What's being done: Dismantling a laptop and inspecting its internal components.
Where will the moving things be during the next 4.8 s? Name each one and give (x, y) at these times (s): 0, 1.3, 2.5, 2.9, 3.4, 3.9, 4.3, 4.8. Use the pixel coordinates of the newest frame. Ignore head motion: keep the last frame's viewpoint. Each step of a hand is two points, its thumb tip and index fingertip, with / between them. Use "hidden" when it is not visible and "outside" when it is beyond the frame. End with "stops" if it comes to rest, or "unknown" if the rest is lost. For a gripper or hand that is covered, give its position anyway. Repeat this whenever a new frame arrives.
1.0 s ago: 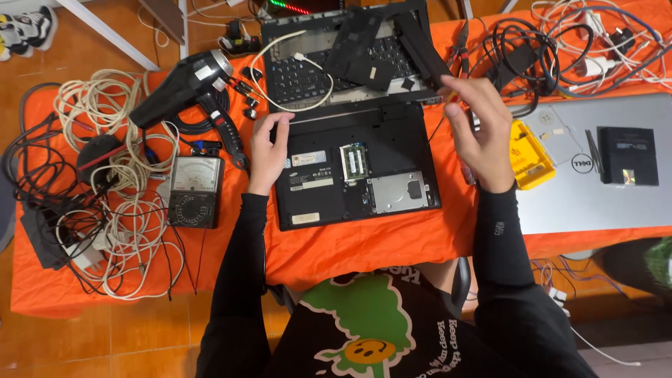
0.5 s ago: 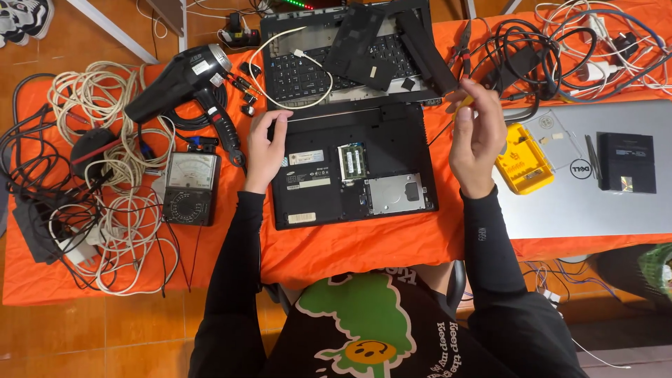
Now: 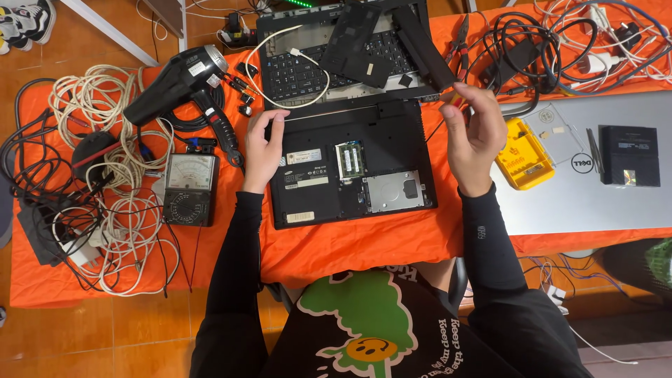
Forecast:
yellow and red handled screwdriver: (450, 111) (460, 113) (466, 104) (466, 103) (460, 106) (452, 116) stops
right hand: (447, 106)/(458, 87) (470, 102)/(473, 80) (462, 92)/(478, 73) (461, 94)/(473, 76) (453, 100)/(465, 80) (446, 113)/(454, 96) stops

